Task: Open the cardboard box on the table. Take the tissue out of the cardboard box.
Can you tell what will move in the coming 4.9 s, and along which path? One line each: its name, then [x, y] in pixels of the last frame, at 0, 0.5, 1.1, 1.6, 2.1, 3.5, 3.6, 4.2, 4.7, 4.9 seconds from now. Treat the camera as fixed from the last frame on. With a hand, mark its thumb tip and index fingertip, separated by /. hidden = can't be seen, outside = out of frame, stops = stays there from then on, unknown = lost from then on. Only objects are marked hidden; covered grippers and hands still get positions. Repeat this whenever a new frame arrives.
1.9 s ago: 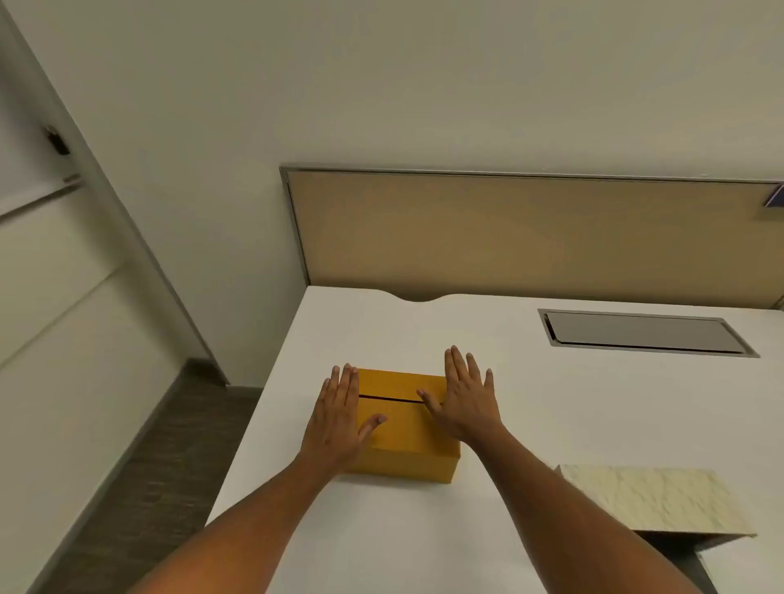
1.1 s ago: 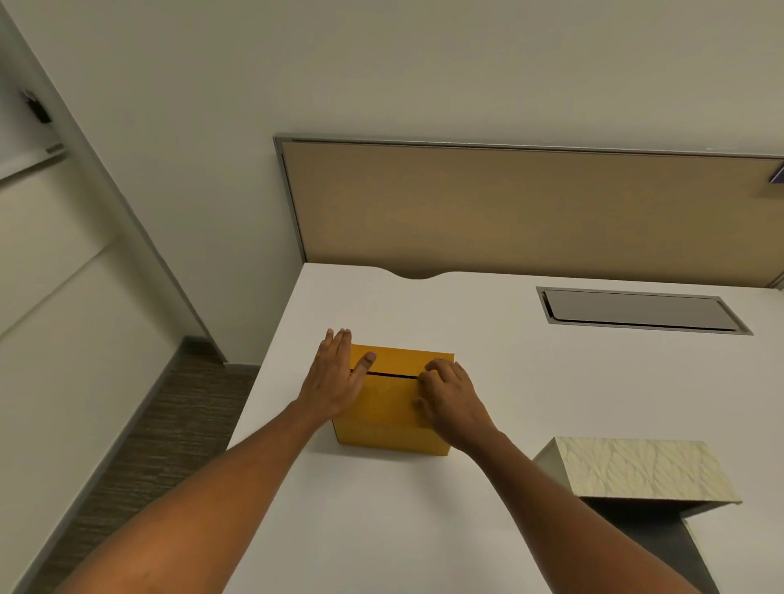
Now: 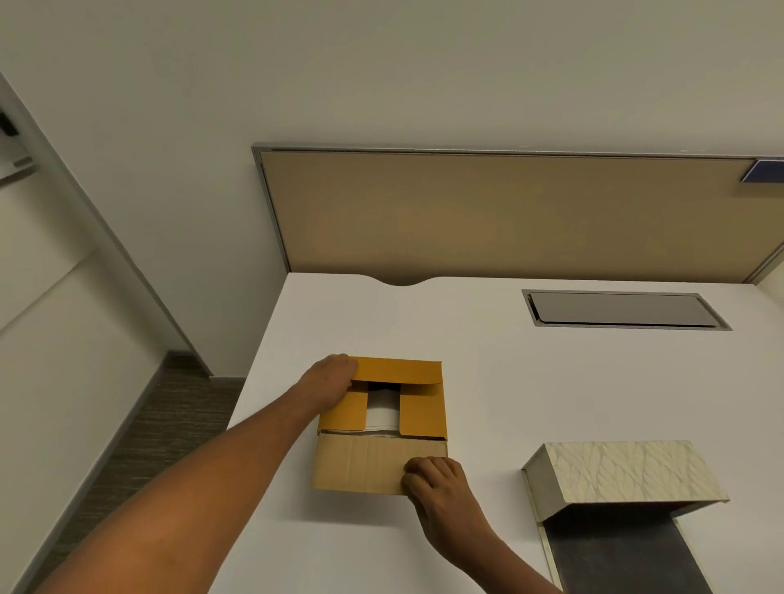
yellow cardboard box: [385, 423] [382, 414] [383, 415] [379, 411] [387, 412] [381, 411] [382, 412] [385, 405] stops
left hand: [349, 378]/[348, 376] [358, 329]/[351, 332] [386, 365]/[363, 333] [386, 384]/[363, 333] [383, 382]/[363, 330] [315, 386]/[306, 376] [311, 383]/[300, 371] [363, 420]/[375, 378] [353, 442]/[372, 384] [354, 439]/[371, 394]
right hand: [403, 509]/[401, 493] [404, 507]/[401, 492] [406, 514]/[401, 488] [391, 423]/[414, 419] [445, 388]/[450, 385] [434, 412]/[446, 404] [437, 412]/[449, 405] [403, 424]/[407, 377] [412, 414]/[403, 380] [411, 415]/[406, 387]

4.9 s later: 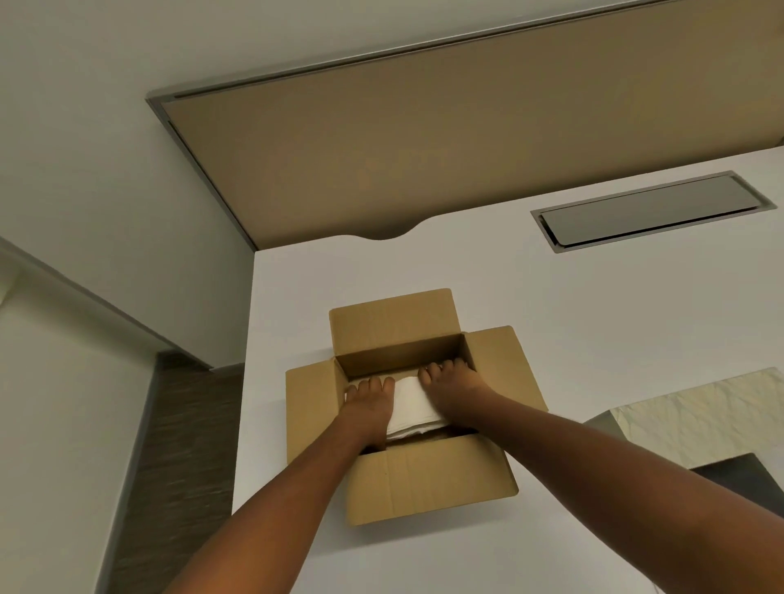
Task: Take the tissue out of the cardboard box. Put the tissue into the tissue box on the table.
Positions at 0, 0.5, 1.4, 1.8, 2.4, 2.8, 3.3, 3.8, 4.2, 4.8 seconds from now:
stack of white tissues: [412, 408] [412, 409] [415, 407] [420, 404] [437, 390] [505, 420] [636, 510] [782, 590] outside [737, 506]
left hand: [383, 439]/[389, 382] [385, 443]/[391, 384] [395, 444]/[390, 387] [408, 447]/[398, 384] [413, 436]/[401, 370] [459, 471]/[447, 393] [568, 553]/[558, 464] outside/[683, 531] [719, 591]/[707, 515] [692, 549]/[677, 475]
right hand: [441, 397]/[427, 366] [441, 399]/[428, 371] [428, 430]/[415, 383] [404, 371]/[426, 379] [423, 355]/[443, 361] [495, 386]/[510, 383] [650, 488]/[639, 461] outside outside [770, 494]/[774, 461]

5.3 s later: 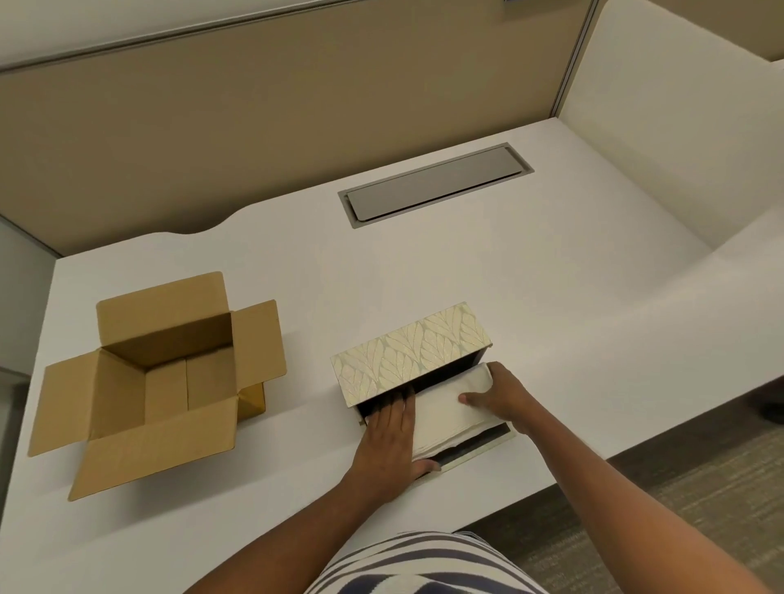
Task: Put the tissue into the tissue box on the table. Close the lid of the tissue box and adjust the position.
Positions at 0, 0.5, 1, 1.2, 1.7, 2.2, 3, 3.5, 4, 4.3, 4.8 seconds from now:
stack of white tissues: [437, 415] [443, 426] [447, 435] [449, 434] [448, 438] [443, 449] [456, 485] stops
cream patterned tissue box: [414, 367] [414, 367] [414, 367] [414, 367] [414, 367] [414, 367] [415, 374] [415, 375] [420, 390] [423, 395] [424, 399]
left hand: [444, 457]/[410, 393] [426, 452]/[409, 414] [436, 457]/[412, 404] [436, 458]/[408, 422] [435, 455]/[405, 421] [428, 457]/[413, 406] [361, 371]/[329, 371] [363, 381]/[355, 370] [373, 404]/[362, 382] [378, 415]/[334, 379] [385, 425]/[354, 389]
right hand: [458, 396]/[482, 369] [458, 397]/[483, 375] [460, 396]/[483, 373] [460, 396]/[483, 373] [458, 397]/[482, 375] [469, 382]/[495, 363] [455, 331]/[461, 296] [457, 335]/[463, 298] [467, 357]/[471, 323] [471, 367]/[476, 331] [477, 374]/[482, 340]

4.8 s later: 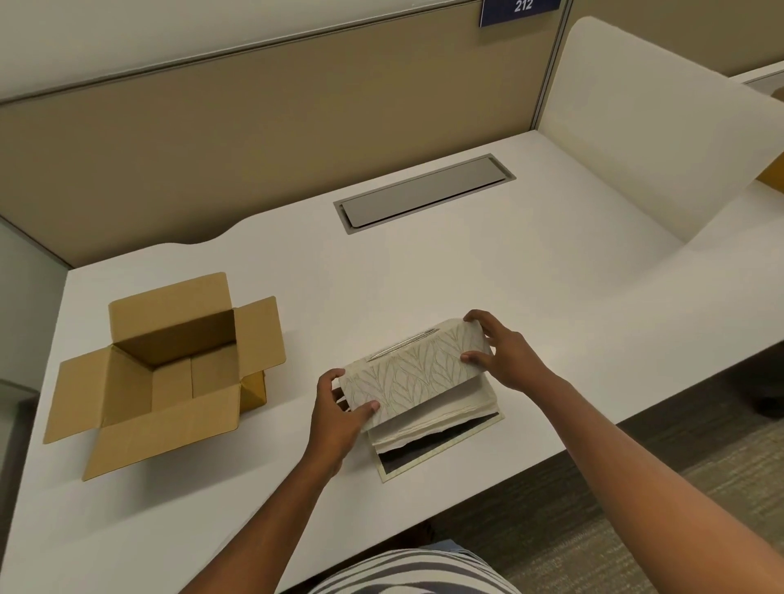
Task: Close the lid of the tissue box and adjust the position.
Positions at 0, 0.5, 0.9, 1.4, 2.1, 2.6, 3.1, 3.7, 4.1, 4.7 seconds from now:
cream patterned tissue box: [414, 380] [418, 387] [422, 386] [423, 384] [420, 383] [421, 384] [422, 384] [422, 389] [423, 391] [426, 397]
left hand: [378, 404]/[349, 372] [385, 423]/[366, 381] [387, 425]/[369, 385] [385, 424]/[366, 382] [377, 413]/[364, 373] [382, 422]/[365, 379] [388, 429]/[370, 387] [394, 441]/[382, 392] [399, 453]/[388, 403] [404, 461]/[391, 418]
right hand: [462, 355]/[467, 325] [471, 372]/[477, 340] [484, 380]/[519, 344] [477, 399]/[477, 409] [464, 410]/[472, 397] [467, 403]/[476, 398] [478, 394]/[475, 390] [476, 342]/[486, 327] [473, 360]/[486, 343] [477, 374]/[482, 367]

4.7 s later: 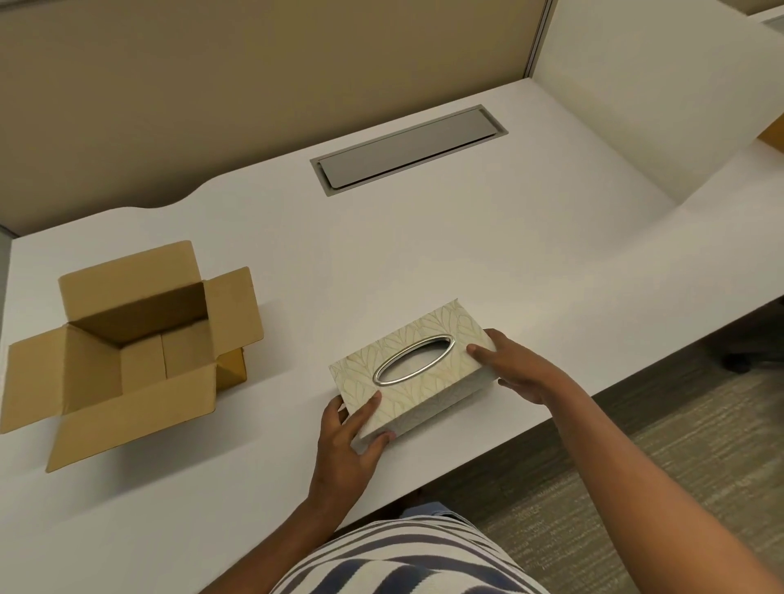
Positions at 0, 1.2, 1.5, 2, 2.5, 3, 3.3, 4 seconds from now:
left hand: [393, 437]/[379, 395] [349, 369]/[352, 379] [349, 377]/[349, 382] [359, 375]/[368, 395] [362, 393]/[371, 413] [369, 400]/[375, 426] [368, 399]/[376, 427] [347, 396]/[339, 408]
right hand: [467, 346]/[472, 338] [495, 324]/[469, 343] [501, 331]/[475, 341] [496, 333]/[475, 341] [501, 349]/[478, 357] [501, 356]/[486, 373] [501, 356]/[487, 371] [496, 351]/[509, 338]

